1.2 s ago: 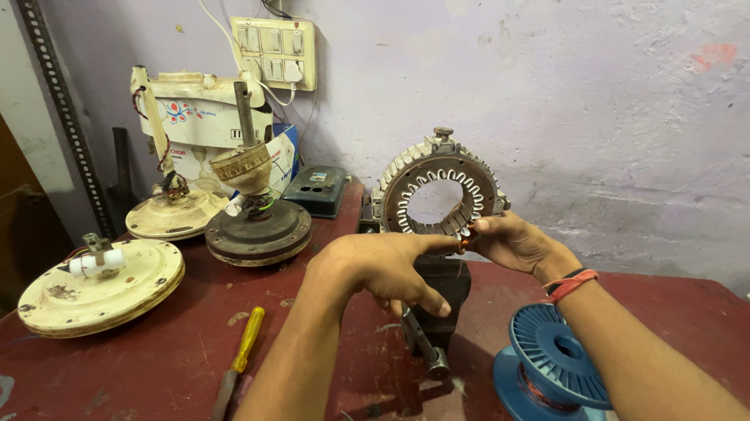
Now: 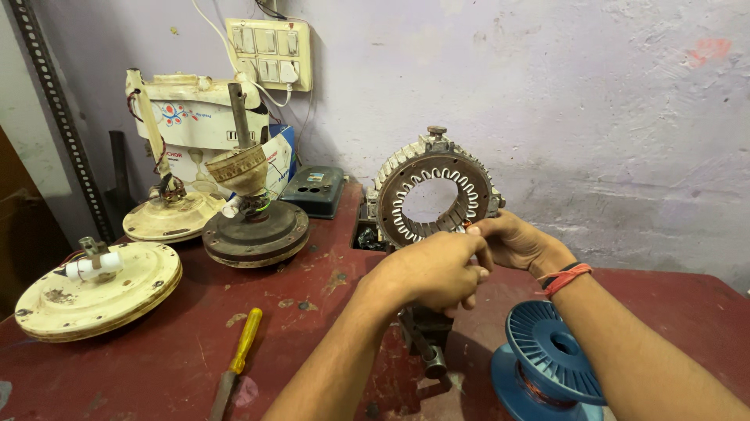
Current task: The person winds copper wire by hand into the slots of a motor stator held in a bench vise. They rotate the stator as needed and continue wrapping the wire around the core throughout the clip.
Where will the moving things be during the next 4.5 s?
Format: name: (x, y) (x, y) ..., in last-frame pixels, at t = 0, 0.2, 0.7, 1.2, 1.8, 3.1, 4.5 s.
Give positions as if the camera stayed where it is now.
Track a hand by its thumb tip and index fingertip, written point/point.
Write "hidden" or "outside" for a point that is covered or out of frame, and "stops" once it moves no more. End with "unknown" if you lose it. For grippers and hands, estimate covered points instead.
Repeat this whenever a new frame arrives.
thin copper winding wire: (468, 227) (468, 228) (464, 234) (451, 238) (460, 234) (466, 239) (454, 240)
left hand: (484, 272)/(481, 279) (481, 277)/(484, 284) (463, 247)/(458, 235) (300, 159)/(334, 160) (340, 171)/(398, 183) (387, 168)/(435, 188) (389, 168)/(440, 205)
right hand: (471, 228)/(458, 225) (467, 230)/(449, 220) (464, 232)/(435, 211) (453, 226)/(451, 219) (497, 213)/(480, 215) (483, 234)/(486, 234) (461, 255)/(460, 240)

